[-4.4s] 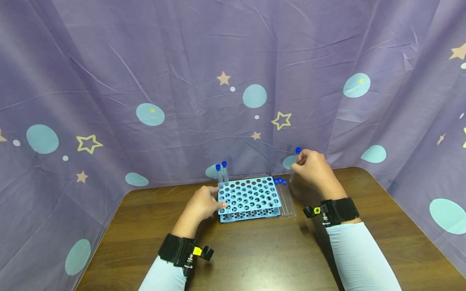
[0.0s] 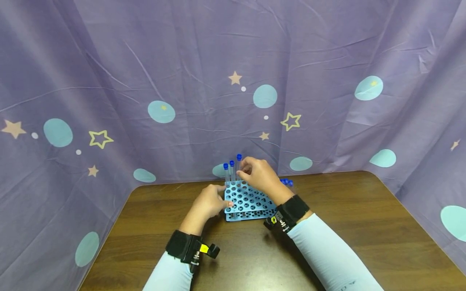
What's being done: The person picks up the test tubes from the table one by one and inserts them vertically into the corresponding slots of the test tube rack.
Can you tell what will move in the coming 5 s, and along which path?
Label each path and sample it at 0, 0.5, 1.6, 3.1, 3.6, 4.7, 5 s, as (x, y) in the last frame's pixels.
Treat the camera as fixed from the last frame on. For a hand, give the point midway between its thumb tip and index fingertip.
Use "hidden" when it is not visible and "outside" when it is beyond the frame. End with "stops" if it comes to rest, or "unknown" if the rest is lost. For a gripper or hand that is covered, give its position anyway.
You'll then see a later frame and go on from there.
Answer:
right hand: (233, 172) (233, 177) (233, 178) (258, 173) (274, 169) (292, 172) (291, 184)

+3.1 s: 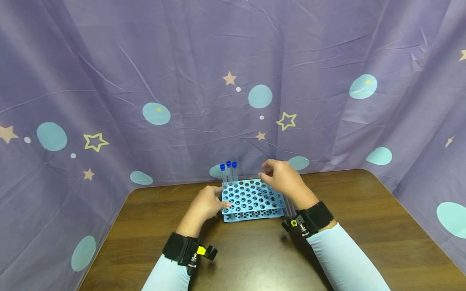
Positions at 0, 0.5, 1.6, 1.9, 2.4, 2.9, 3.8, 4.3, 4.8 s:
right hand: (255, 173) (271, 169) (289, 171) (289, 184) (288, 190) stops

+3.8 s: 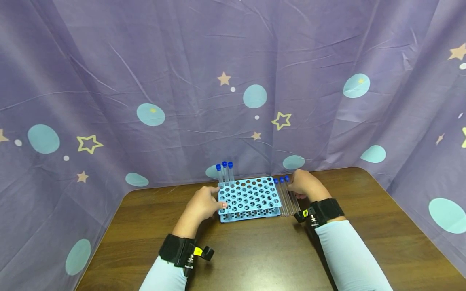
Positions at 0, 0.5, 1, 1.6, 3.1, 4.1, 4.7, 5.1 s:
clear test tube with blue cap: (293, 196) (293, 196) (294, 195) (294, 189) (290, 170) (289, 166) (288, 165) (287, 162)
right hand: (286, 190) (285, 190) (286, 190) (287, 185) (287, 165) (287, 161) stops

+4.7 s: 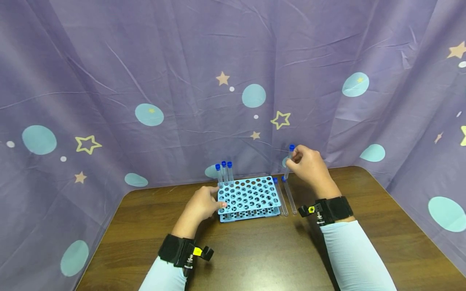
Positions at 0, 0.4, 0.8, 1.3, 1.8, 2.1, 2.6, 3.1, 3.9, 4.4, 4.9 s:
clear test tube with blue cap: (288, 164) (286, 161) (284, 159) (278, 158) (269, 160) (263, 162) (250, 165) (240, 166) (234, 173) (236, 178) (236, 178)
right hand: (286, 160) (285, 157) (281, 155) (274, 155) (265, 157) (259, 159) (246, 160) (235, 162) (229, 169) (230, 174) (230, 175)

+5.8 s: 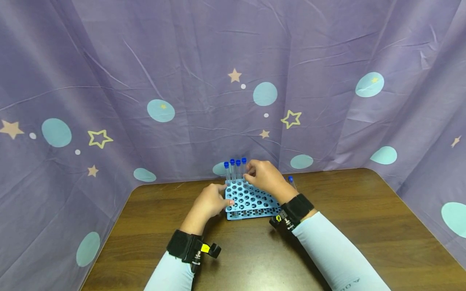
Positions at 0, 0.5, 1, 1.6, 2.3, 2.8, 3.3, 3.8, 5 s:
clear test tube with blue cap: (294, 188) (294, 188) (294, 188) (294, 188) (294, 188) (294, 188) (294, 188) (302, 196) (301, 196)
right hand: (240, 174) (246, 174) (257, 167) (275, 160) (287, 168) (289, 180) (289, 187) stops

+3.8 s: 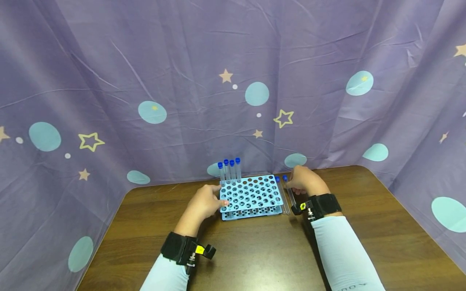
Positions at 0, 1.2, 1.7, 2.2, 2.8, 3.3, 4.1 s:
clear test tube with blue cap: (291, 195) (292, 195) (291, 192) (289, 186) (288, 177) (287, 171) (287, 166)
right hand: (283, 189) (283, 189) (284, 186) (284, 182) (282, 169) (283, 164) (284, 161)

